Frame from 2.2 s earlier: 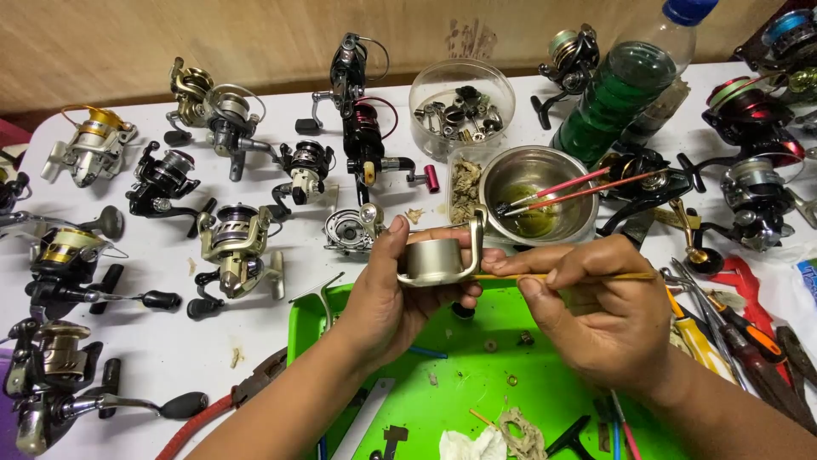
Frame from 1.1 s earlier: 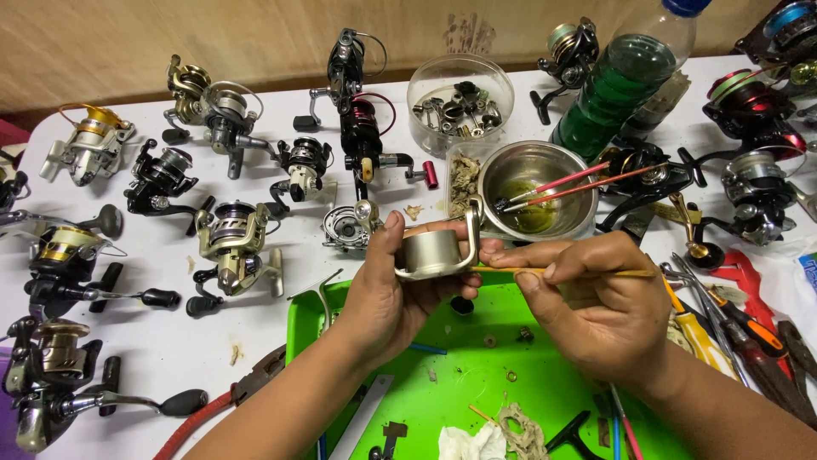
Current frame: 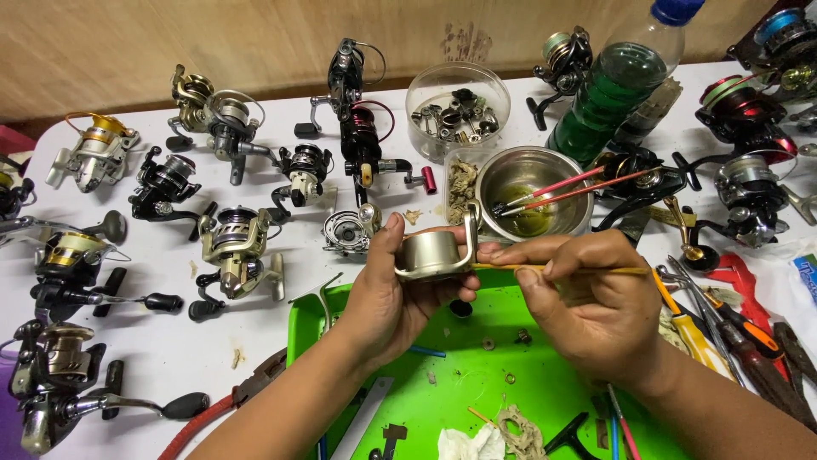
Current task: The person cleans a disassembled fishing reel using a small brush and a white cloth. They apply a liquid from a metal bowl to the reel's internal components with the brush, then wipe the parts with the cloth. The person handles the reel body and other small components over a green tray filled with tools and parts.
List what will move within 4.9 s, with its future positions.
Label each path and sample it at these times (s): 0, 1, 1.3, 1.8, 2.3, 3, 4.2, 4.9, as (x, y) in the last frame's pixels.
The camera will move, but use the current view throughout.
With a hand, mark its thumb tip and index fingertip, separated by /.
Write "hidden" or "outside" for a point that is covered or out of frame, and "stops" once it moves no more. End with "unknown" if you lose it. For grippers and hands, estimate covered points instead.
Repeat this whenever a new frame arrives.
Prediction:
silver fishing reel rotor: (431, 252) (436, 252) (442, 257) (447, 263) (447, 265) (431, 260) (440, 261) (439, 260)
thin wooden stick: (560, 268) (573, 267) (573, 265) (578, 259) (551, 284) (571, 252) (532, 318) (535, 307)
left hand: (396, 217)/(465, 236) (413, 227)/(460, 225) (432, 238)/(465, 230) (481, 297)/(476, 238) (478, 296)/(473, 239) (471, 293)/(456, 233) (481, 290)/(460, 233) (480, 291)/(461, 235)
right hand: (528, 280)/(557, 274) (544, 278)/(573, 265) (541, 273)/(567, 263) (545, 266)/(574, 256) (517, 292)/(531, 281) (536, 263)/(566, 253) (505, 312)/(517, 314) (503, 301)/(525, 307)

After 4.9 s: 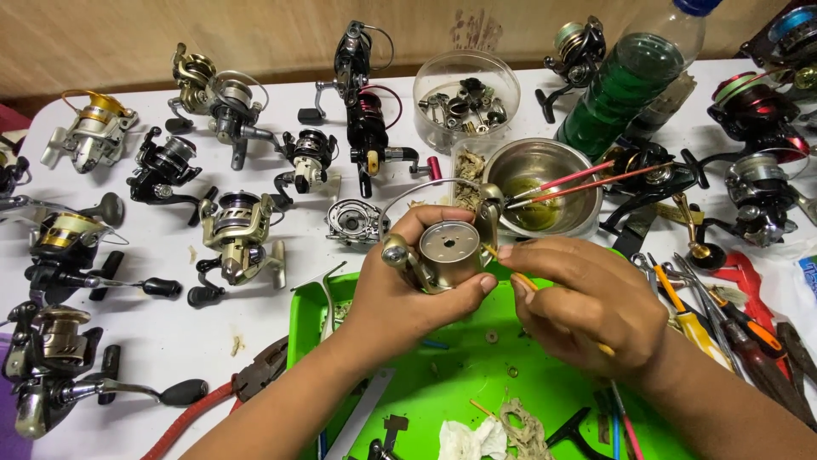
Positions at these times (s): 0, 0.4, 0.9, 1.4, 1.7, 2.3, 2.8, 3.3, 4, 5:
silver fishing reel rotor: (449, 250) (451, 253) (453, 252) (446, 235) (439, 228) (435, 221) (441, 225) (445, 230) stops
thin wooden stick: (549, 300) (560, 302) (556, 304) (578, 296) (573, 257) (572, 234) (567, 233) (570, 224) (574, 221) (567, 228)
left hand: (491, 282)/(472, 226) (492, 285)/(474, 229) (496, 286)/(477, 228) (465, 258)/(466, 216) (439, 237)/(447, 208) (429, 224)/(462, 218) (431, 222)/(464, 228) (437, 228)/(470, 238) (443, 236)/(467, 229) (444, 240)/(470, 226)
right hand: (515, 293)/(539, 300) (519, 297)/(550, 302) (517, 294)/(548, 302) (537, 292)/(566, 294) (544, 267)/(577, 260) (541, 245)/(571, 235) (536, 243)/(567, 232) (536, 234)/(567, 224) (539, 233)/(573, 220) (531, 240)/(564, 229)

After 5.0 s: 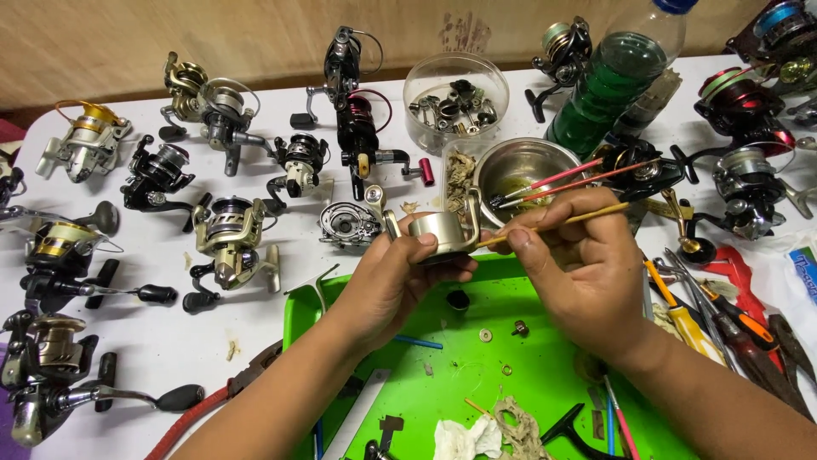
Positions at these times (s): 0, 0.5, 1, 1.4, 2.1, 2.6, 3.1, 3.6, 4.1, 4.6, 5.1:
silver fishing reel rotor: (438, 233) (439, 234) (440, 236) (441, 231) (451, 226) (455, 225) (457, 228) (459, 229) (458, 228) (460, 226) (464, 224)
thin wooden stick: (551, 225) (571, 214) (564, 216) (578, 217) (527, 268) (523, 276) (526, 278) (524, 281) (527, 278) (521, 279) (518, 277)
left hand: (433, 240)/(459, 226) (432, 231)/(476, 238) (420, 220)/(470, 240) (408, 204)/(475, 238) (427, 231)/(468, 227) (422, 224)/(464, 210) (424, 229)/(465, 212) (430, 228)/(473, 213) (430, 226)/(478, 227) (428, 227)/(473, 212) (431, 227)/(478, 218)
right hand: (517, 238)/(548, 226) (540, 217)/(574, 211) (531, 221)/(563, 215) (548, 217)/(579, 212) (495, 280)/(501, 261) (487, 280)/(495, 265) (490, 277)/(498, 270) (490, 280)/(497, 274) (495, 273)/(502, 270) (483, 277)/(494, 270) (485, 277)/(495, 268)

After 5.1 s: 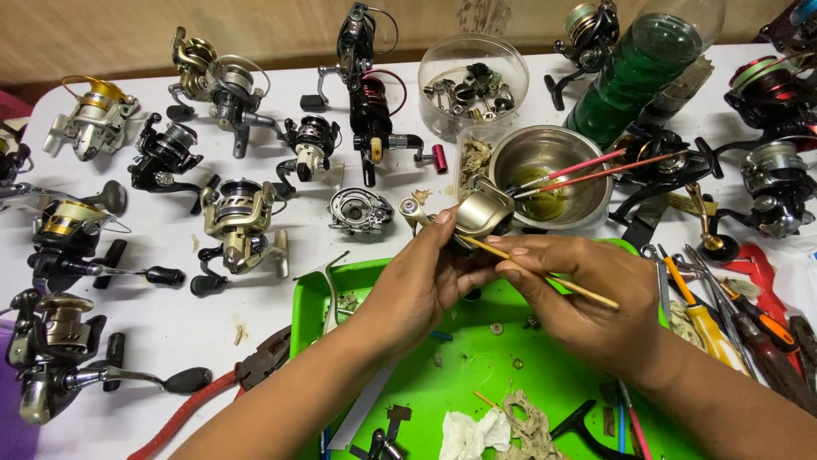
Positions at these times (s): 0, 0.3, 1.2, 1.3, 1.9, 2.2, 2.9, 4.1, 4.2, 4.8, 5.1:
silver fishing reel rotor: (481, 213) (483, 211) (469, 257) (472, 263) (479, 275) (483, 276) (481, 278) (485, 288) (486, 289) (486, 278) (483, 248)
thin wooden stick: (539, 271) (535, 277) (598, 225) (593, 225) (568, 236) (564, 246) (581, 250) (572, 250) (569, 254) (615, 227) (690, 193)
left hand: (448, 216)/(496, 208) (450, 218)/(494, 226) (509, 290)/(484, 259) (508, 296)/(476, 255) (507, 306)/(459, 266) (505, 306)/(462, 268) (510, 319)/(488, 266) (509, 328)/(501, 282) (509, 329)/(495, 286) (511, 322)/(502, 264) (501, 288)/(475, 235)
right hand: (504, 269)/(516, 261) (499, 273)/(512, 269) (566, 222)/(591, 206) (564, 226)/(589, 206) (530, 262)/(535, 239) (531, 267)/(523, 243) (543, 263)/(538, 250) (539, 275)/(565, 255) (540, 275)/(564, 256) (573, 241)/(604, 224) (636, 202)/(656, 187)

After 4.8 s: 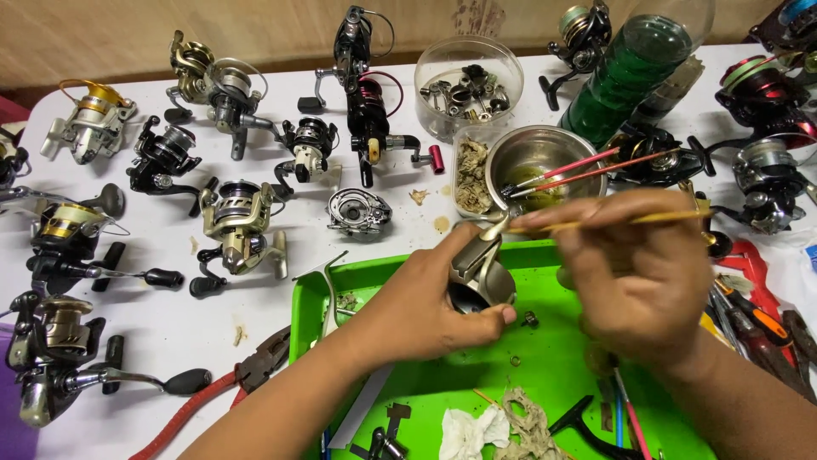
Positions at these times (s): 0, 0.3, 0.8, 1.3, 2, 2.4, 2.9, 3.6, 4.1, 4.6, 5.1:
silver fishing reel rotor: (481, 275) (478, 246) (446, 207) (455, 208) (475, 225) (478, 226) (486, 258) (486, 257) (480, 273) (473, 283) (444, 232)
thin wooden stick: (606, 222) (679, 187) (588, 217) (514, 344) (489, 369) stops
left hand: (507, 317)/(497, 261) (496, 284)/(470, 233) (435, 219)/(441, 186) (469, 246)/(450, 170) (470, 258)/(468, 171) (472, 261)/(469, 170) (485, 289)/(490, 196) (477, 282)/(481, 190) (457, 288)/(493, 197) (447, 294)/(499, 205) (426, 254)/(455, 163)
right hand: (565, 237)/(595, 219) (626, 197)/(645, 182) (586, 246)/(560, 231) (520, 359)/(523, 357) (532, 369)/(527, 362) (583, 236)/(564, 252) (537, 273)/(523, 215) (538, 265)/(525, 214) (539, 292)/(528, 228) (542, 319)/(524, 239) (568, 277)/(557, 258)

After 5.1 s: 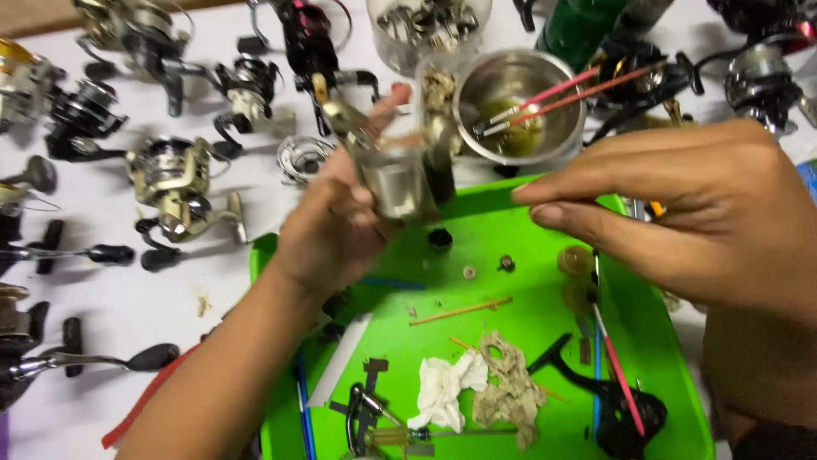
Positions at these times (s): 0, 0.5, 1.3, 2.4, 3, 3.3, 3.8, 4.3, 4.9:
silver fishing reel rotor: (398, 176) (373, 150) (377, 154) (379, 155) (380, 156) (407, 171) (457, 246) (461, 268) (465, 274)
long yellow stick: (506, 368) (506, 368) (456, 343) hidden (478, 335) (674, 218) (607, 143) (557, 202) (554, 223)
crumpled white cloth: (447, 387) (447, 387) (447, 387) (430, 355) (447, 367) (490, 386) stops
dirty beige rag: (508, 390) (508, 390) (497, 421) (500, 441) stops
left hand: (375, 203)/(409, 95) (340, 172)/(375, 103) (349, 181)/(370, 72) (350, 181)/(368, 72) (353, 182)/(369, 75) (379, 190)/(394, 94) (426, 241)/(480, 169) (433, 257)/(491, 188) (437, 263)/(500, 198)
right hand: (535, 214)/(522, 194) (498, 368)/(508, 361) (494, 353)/(515, 356) (496, 404)/(455, 390) (466, 357)/(458, 360) (738, 185)/(670, 188) (535, 159)/(556, 158) (524, 210)/(512, 206) (544, 233)/(513, 223)

